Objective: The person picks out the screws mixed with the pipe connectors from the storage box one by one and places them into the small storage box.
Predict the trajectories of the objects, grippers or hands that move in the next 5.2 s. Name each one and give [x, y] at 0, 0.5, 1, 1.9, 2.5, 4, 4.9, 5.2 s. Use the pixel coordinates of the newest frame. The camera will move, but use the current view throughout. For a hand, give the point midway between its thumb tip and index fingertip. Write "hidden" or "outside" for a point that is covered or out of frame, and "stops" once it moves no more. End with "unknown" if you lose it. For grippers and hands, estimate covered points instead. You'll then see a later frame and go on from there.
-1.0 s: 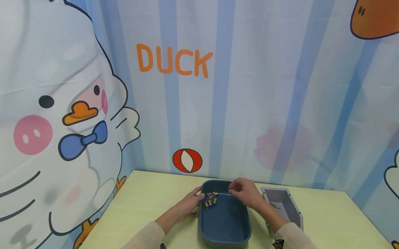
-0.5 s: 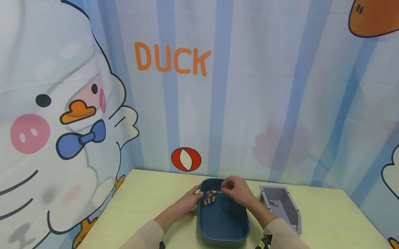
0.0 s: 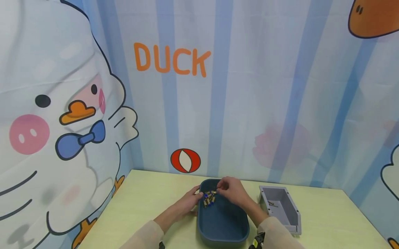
small metal screw: hidden hidden hidden hidden hidden hidden [220, 193] [229, 193]
right hand: [216, 184] [212, 187] [211, 190] [210, 192] [210, 194] [213, 191] [221, 188] [227, 188]

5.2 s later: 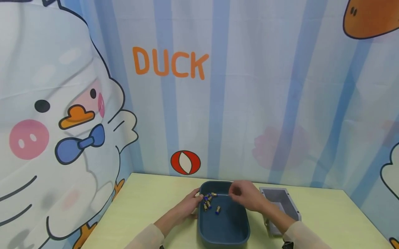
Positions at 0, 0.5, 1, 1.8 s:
small metal screw: [229, 195] [235, 191] [245, 191] [271, 194]
right hand: [227, 190] [233, 186] [243, 186] [266, 189]

